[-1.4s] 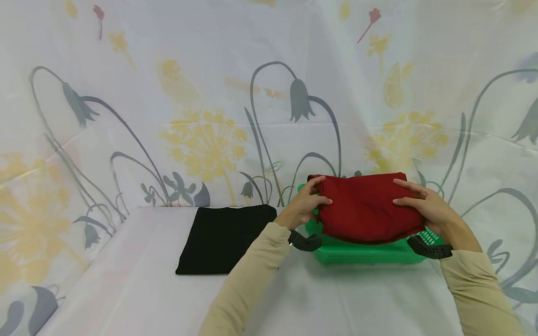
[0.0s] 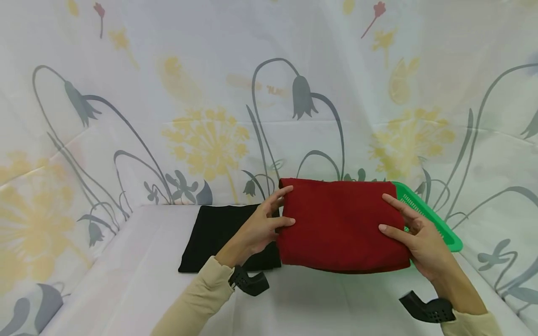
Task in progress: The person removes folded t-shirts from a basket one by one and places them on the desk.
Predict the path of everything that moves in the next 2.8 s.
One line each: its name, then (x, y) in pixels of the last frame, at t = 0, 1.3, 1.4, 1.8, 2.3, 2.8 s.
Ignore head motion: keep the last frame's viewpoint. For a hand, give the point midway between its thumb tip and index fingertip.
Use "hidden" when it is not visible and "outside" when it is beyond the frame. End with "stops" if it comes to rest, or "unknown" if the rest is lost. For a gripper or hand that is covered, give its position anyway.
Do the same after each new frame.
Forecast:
folded red t-shirt: (341, 226) (263, 272) (259, 276) (242, 289) (232, 297) (232, 300)
left hand: (296, 202) (220, 246) (217, 249) (202, 265) (195, 274) (192, 282)
right hand: (384, 208) (308, 252) (304, 254) (287, 271) (277, 285) (278, 291)

